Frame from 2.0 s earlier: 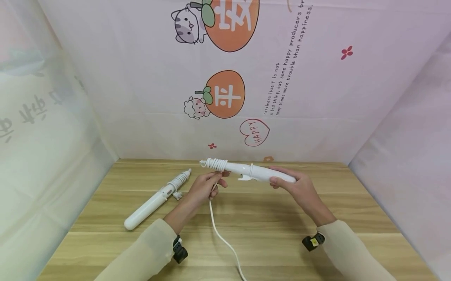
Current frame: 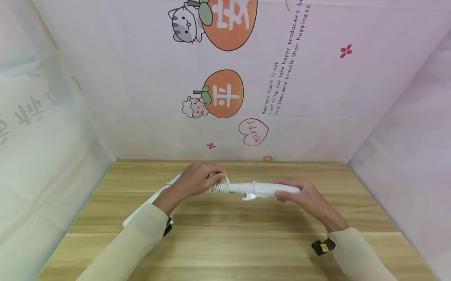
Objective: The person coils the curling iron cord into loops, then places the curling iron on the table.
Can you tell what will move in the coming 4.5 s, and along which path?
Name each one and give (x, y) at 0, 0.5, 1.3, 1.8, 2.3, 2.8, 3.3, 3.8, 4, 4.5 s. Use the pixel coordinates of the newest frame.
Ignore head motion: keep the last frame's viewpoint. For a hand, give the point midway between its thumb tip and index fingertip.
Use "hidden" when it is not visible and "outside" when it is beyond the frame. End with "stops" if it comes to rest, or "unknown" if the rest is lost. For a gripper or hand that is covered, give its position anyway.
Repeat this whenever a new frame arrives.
white curling iron with cord: (252, 189) (256, 196) (257, 185) (256, 178) (260, 176) (252, 191) (251, 202) (255, 202) (257, 193) (255, 180)
left hand: (229, 179) (234, 187) (237, 188) (237, 188) (235, 190) (229, 189) (231, 191) (235, 193) (231, 193) (237, 192)
right hand: (278, 189) (285, 193) (286, 185) (284, 180) (286, 179) (279, 192) (281, 199) (285, 197) (285, 192) (284, 182)

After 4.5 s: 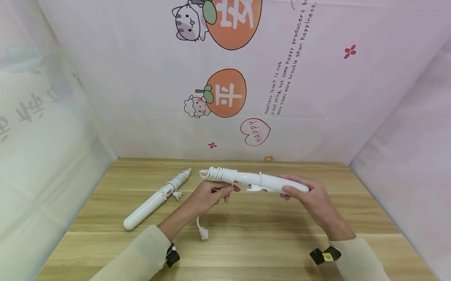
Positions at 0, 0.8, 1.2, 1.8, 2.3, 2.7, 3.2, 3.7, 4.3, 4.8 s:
white curling iron with cord: (257, 180) (263, 178) (254, 195) (253, 209) (255, 201) (256, 189) (253, 186) (254, 185) (251, 195) (249, 209)
left hand: (239, 192) (235, 188) (232, 185) (232, 196) (234, 197) (240, 197) (241, 199) (236, 202) (229, 202) (230, 203)
right hand: (286, 183) (287, 183) (279, 196) (282, 204) (285, 197) (286, 189) (282, 188) (280, 187) (277, 195) (276, 204)

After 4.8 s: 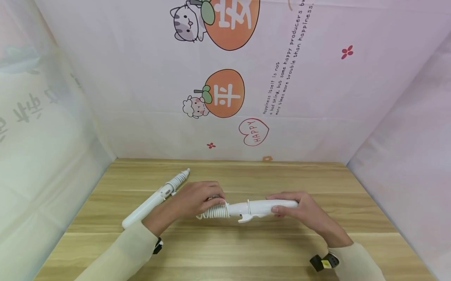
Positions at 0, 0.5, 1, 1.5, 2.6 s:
white curling iron with cord: (247, 208) (249, 212) (250, 212) (244, 197) hidden

